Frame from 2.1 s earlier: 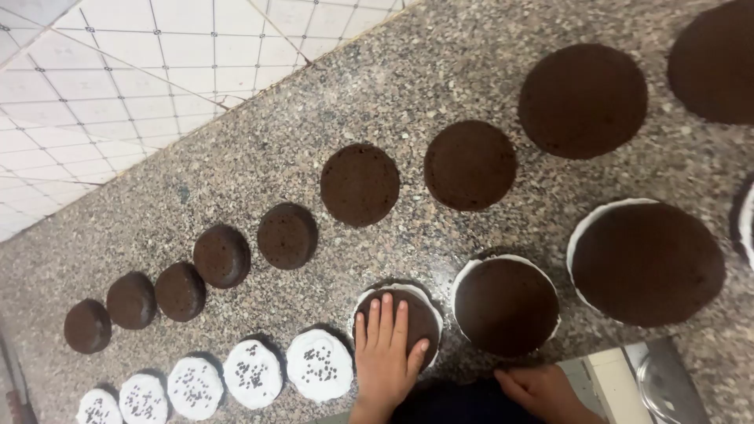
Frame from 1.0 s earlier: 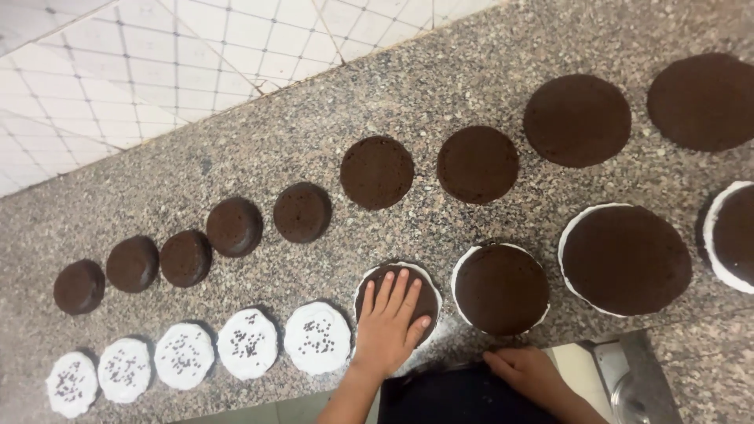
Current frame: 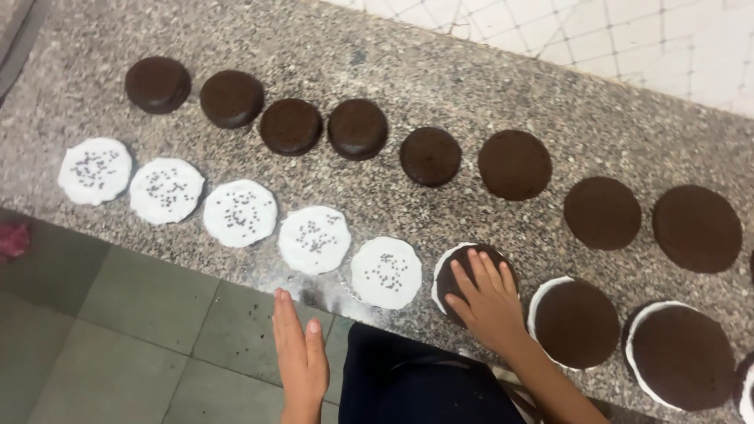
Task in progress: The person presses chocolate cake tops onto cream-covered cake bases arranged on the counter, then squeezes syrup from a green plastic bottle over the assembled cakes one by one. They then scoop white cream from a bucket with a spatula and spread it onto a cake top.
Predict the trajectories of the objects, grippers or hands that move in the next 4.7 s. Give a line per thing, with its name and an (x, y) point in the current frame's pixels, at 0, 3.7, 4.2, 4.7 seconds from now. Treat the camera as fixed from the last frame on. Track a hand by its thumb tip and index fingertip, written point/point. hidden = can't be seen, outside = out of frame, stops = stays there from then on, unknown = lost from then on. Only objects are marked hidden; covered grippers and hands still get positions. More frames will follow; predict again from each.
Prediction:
small round chocolate cake layer: (430, 155) (437, 160) (415, 247) (402, 277)
right hand: (450, 300)/(454, 264) (441, 177)/(450, 166) (426, 267)/(430, 252) (405, 317)/(398, 292)

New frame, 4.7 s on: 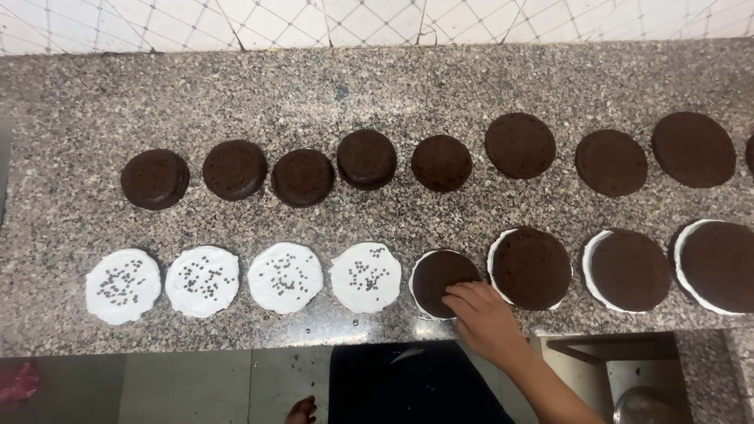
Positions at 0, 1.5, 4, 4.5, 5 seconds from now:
small round chocolate cake layer: (366, 157) (366, 157) (366, 157) (371, 155) (365, 200)
left hand: (311, 390)/(313, 395) (462, 324)/(463, 283) unknown
right hand: (460, 318)/(447, 298) (520, 339)/(523, 368) (436, 225)/(431, 225) (356, 159)/(363, 126) (378, 205)/(373, 188)

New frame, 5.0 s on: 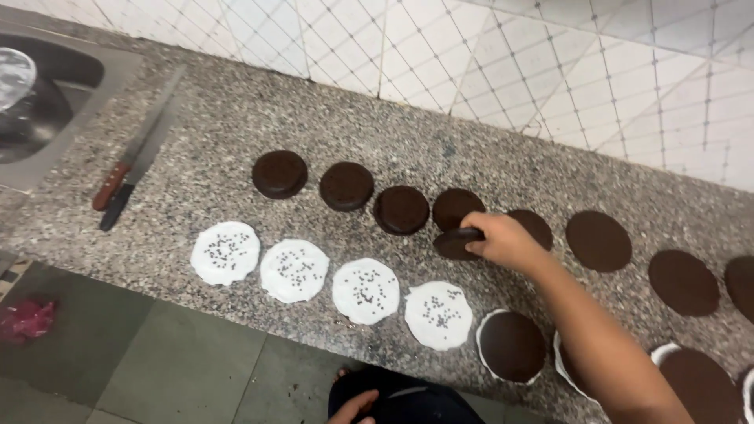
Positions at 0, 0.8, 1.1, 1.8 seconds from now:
small round chocolate cake layer: (461, 243) (444, 313) (449, 316) (452, 315)
left hand: (370, 418)/(373, 394) (415, 404)/(415, 379) (436, 357)/(433, 337) (470, 357)/(460, 312)
right hand: (469, 251)/(469, 235) (452, 345)/(445, 331) (471, 387)/(460, 371) outside

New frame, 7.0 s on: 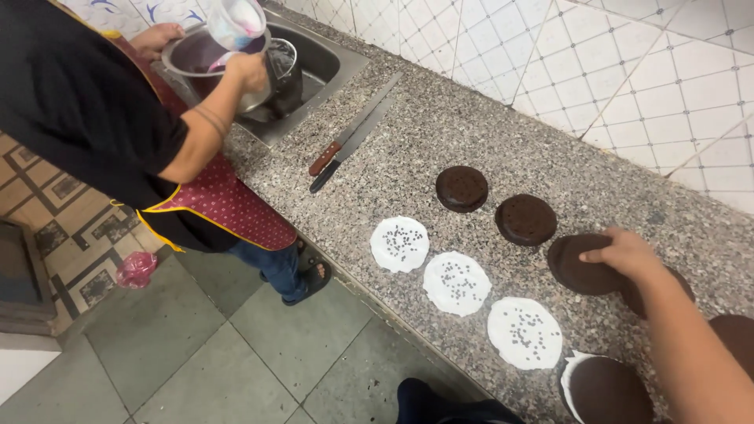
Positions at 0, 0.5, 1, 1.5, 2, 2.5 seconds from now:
small round chocolate cake layer: (586, 261) (570, 280) (542, 318) (536, 330) (541, 333) (549, 336)
right hand: (586, 261)/(602, 246) (577, 285)/(583, 266) (544, 341)/(545, 321) (537, 375)/(529, 343) (530, 381)/(532, 353) outside

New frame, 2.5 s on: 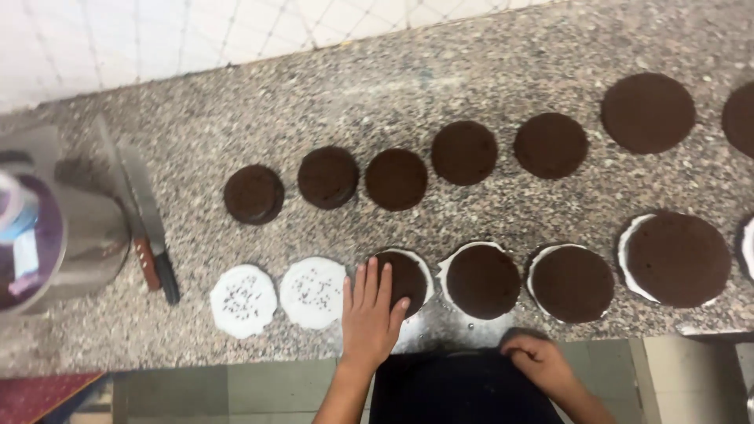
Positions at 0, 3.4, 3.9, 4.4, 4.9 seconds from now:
left hand: (403, 302)/(385, 266) (422, 274)/(402, 244) (423, 274)/(403, 243) (370, 312)/(338, 279) outside

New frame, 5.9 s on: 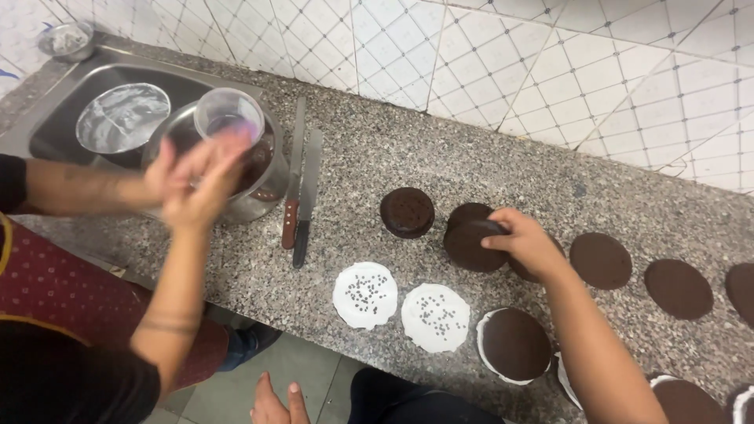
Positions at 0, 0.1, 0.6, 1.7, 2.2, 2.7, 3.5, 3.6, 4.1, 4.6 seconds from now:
small round chocolate cake layer: (477, 244) (484, 235) (447, 297) (447, 317) (442, 319) stops
left hand: (292, 385)/(262, 376) (291, 385)/(263, 376) (307, 371)/(276, 354) (444, 337)/(431, 301) (455, 335)/(440, 296) (456, 333)/(443, 295) (470, 337)/(467, 305) (471, 338)/(470, 307) (414, 337)/(395, 303) (300, 396)/(269, 382)
right hand: (488, 243)/(491, 227) (501, 236)/(507, 217) (454, 309)/(445, 295) (477, 413)/(483, 421) (530, 420)/outside outside outside outside (509, 407)/(512, 406) (428, 342)/(429, 302)

